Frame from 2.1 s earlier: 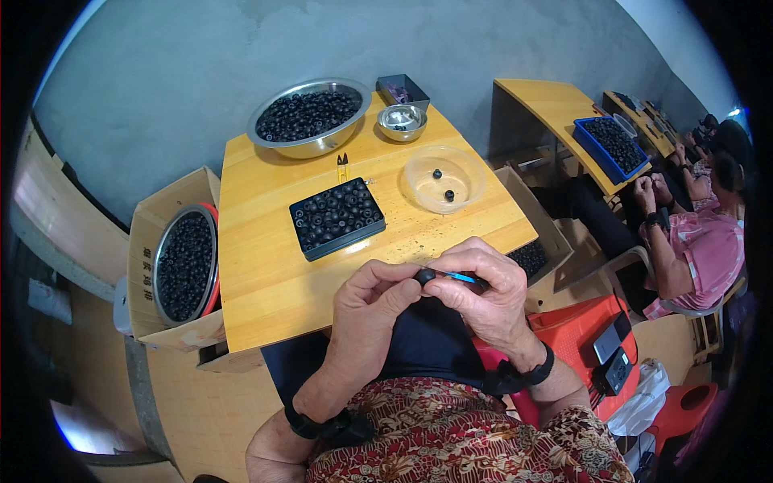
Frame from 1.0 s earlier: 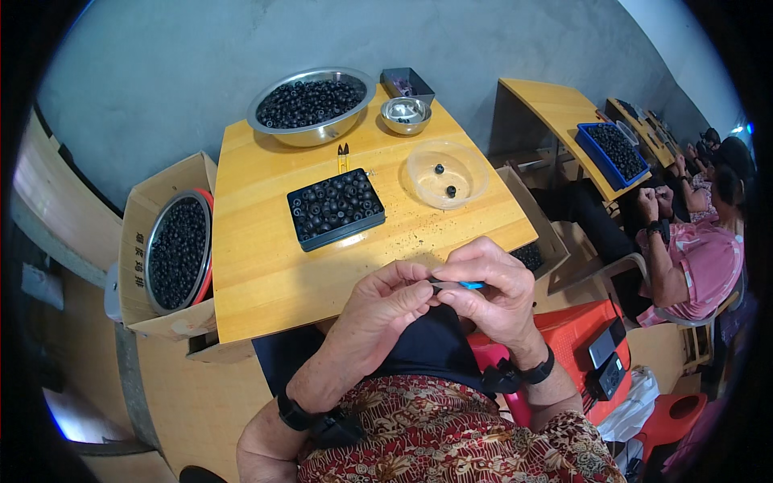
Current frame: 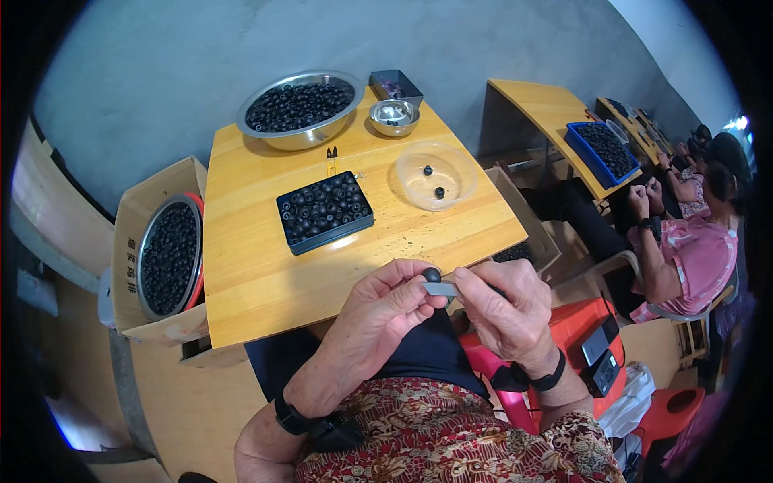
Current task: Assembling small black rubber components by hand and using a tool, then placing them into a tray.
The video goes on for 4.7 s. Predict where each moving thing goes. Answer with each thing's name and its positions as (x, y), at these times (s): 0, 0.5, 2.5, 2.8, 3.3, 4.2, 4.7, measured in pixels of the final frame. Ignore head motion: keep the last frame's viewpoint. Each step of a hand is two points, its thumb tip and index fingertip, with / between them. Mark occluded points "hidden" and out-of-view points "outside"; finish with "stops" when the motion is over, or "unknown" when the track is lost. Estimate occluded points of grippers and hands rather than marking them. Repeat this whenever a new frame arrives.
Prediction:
blue-handled blade knife: (457, 290) (465, 289) (469, 295) (482, 303) (484, 284) (480, 218) (474, 203)
small black rubber cap: (431, 275) (440, 277) (437, 283) (435, 278) (441, 281) (441, 207) hidden
left hand: (418, 284)/(427, 271) (427, 289)/(434, 272) (426, 294)/(436, 277) (424, 284)/(436, 273) (416, 270)/(436, 276) (377, 236)/(384, 229) (333, 210)/(330, 198)
right hand: (466, 296)/(461, 273) (478, 298)/(467, 273) (443, 304)/(451, 283) (438, 300)/(445, 278) (441, 299)/(441, 266) (443, 223)/(444, 200) (453, 203)/(452, 196)

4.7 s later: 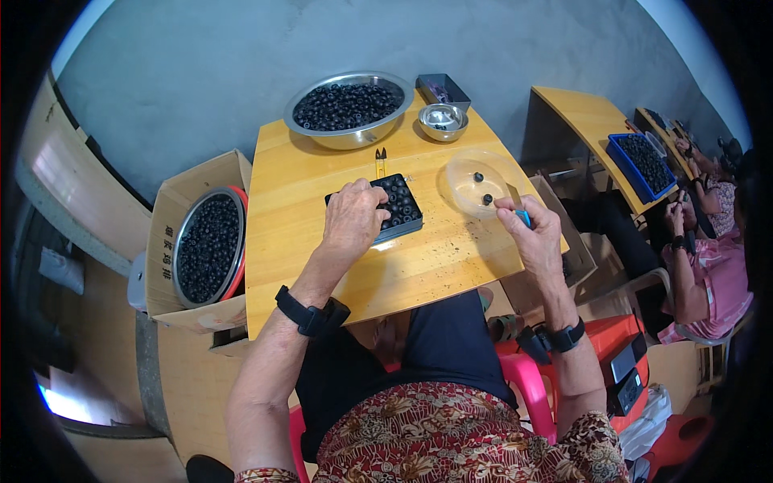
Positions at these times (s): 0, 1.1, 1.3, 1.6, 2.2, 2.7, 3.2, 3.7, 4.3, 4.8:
blue-handled blade knife: (522, 214) (494, 279) (488, 276) (493, 279) (489, 292) (493, 286) (496, 286) (503, 276) (500, 271) (496, 261)
left hand: (382, 212)/(379, 200) (449, 271)/(457, 259) (448, 270)/(453, 256) (449, 271)/(452, 263) (449, 276)/(448, 268) (452, 278)/(455, 263) (451, 277)/(454, 269) (450, 275)/(456, 271) (456, 275)/(463, 270) (458, 280)/(460, 267)
right hand: (502, 213)/(501, 205) (470, 285)/(474, 262) (468, 286)/(473, 265) (468, 286)/(474, 263) (475, 294)/(475, 273) (474, 291)/(479, 272) (474, 288)/(477, 268) (474, 289)/(475, 264) (481, 283)/(474, 260) (485, 273)/(473, 256)

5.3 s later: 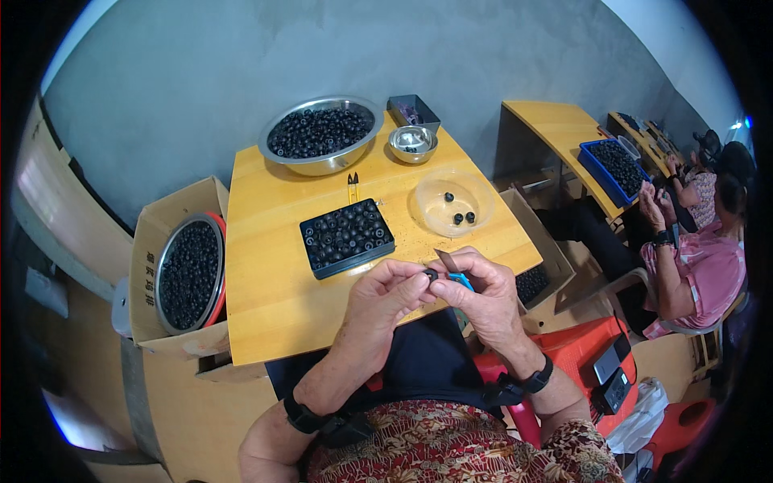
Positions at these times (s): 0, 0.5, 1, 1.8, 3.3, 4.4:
blue-handled blade knife: (457, 274) (452, 202) (428, 124) (446, 184) (462, 295) (478, 283)
small black rubber cap: (430, 275) (424, 203) (420, 134) hidden hidden hidden
left hand: (420, 277)/(422, 272) (399, 221)/(403, 220) (324, 228)/(327, 225) (348, 229)/(349, 221) (423, 293)/(430, 282) (436, 302)/(441, 283)
right hand: (436, 286)/(433, 268) (431, 210)/(434, 199) (425, 131)/(427, 125) (429, 189)/(429, 188) (438, 304)/(438, 282) (480, 294)/(481, 273)

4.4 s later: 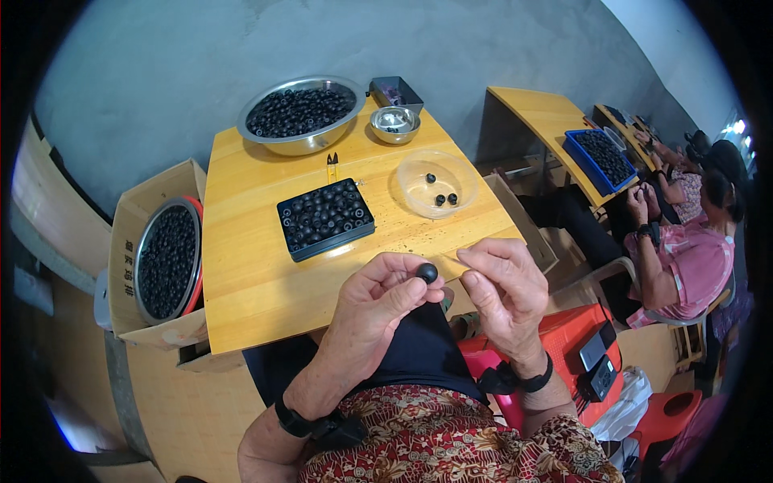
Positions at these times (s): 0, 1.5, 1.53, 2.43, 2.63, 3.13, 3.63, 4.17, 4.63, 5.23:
blue-handled blade knife: (464, 264) (493, 265) (492, 265) (482, 258) (489, 259) (486, 260) (510, 264) (502, 272) (496, 290) (496, 287)
small black rubber cap: (426, 273) (452, 250) (450, 250) (453, 232) (457, 235) (447, 229) (470, 247) (475, 249) stops
left hand: (420, 284)/(424, 265) (440, 253)/(449, 239) (439, 251)/(448, 238) (444, 240)/(446, 223) (449, 243)/(450, 221) (433, 228)/(447, 216) (460, 250)/(464, 232) (466, 253)/(473, 235) stops
right hand: (466, 277)/(467, 254) (497, 280)/(502, 260) (496, 281)/(501, 261) (488, 278)/(493, 258) (494, 278)/(498, 258) (493, 278)/(496, 260) (483, 269)/(490, 237) (475, 275)/(491, 238) (478, 273)/(498, 251) (483, 275)/(501, 253)

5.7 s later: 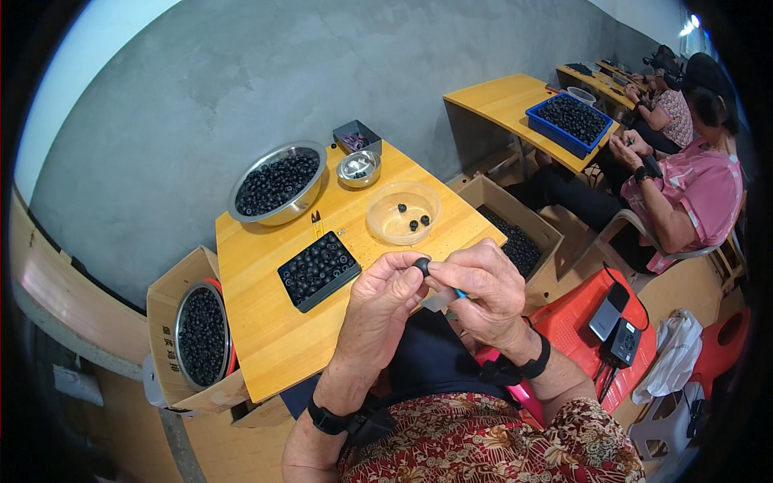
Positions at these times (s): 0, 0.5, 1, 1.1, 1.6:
blue-handled blade knife: (452, 296) (434, 270) (429, 271) (428, 272) (462, 241)
small black rubber cap: (422, 266) (414, 261) (414, 263) (413, 263) (404, 272)
right hand: (434, 288)/(437, 267) (442, 282)/(447, 258) (436, 282)/(439, 260) (435, 283)/(437, 260) (460, 250)/(461, 232)

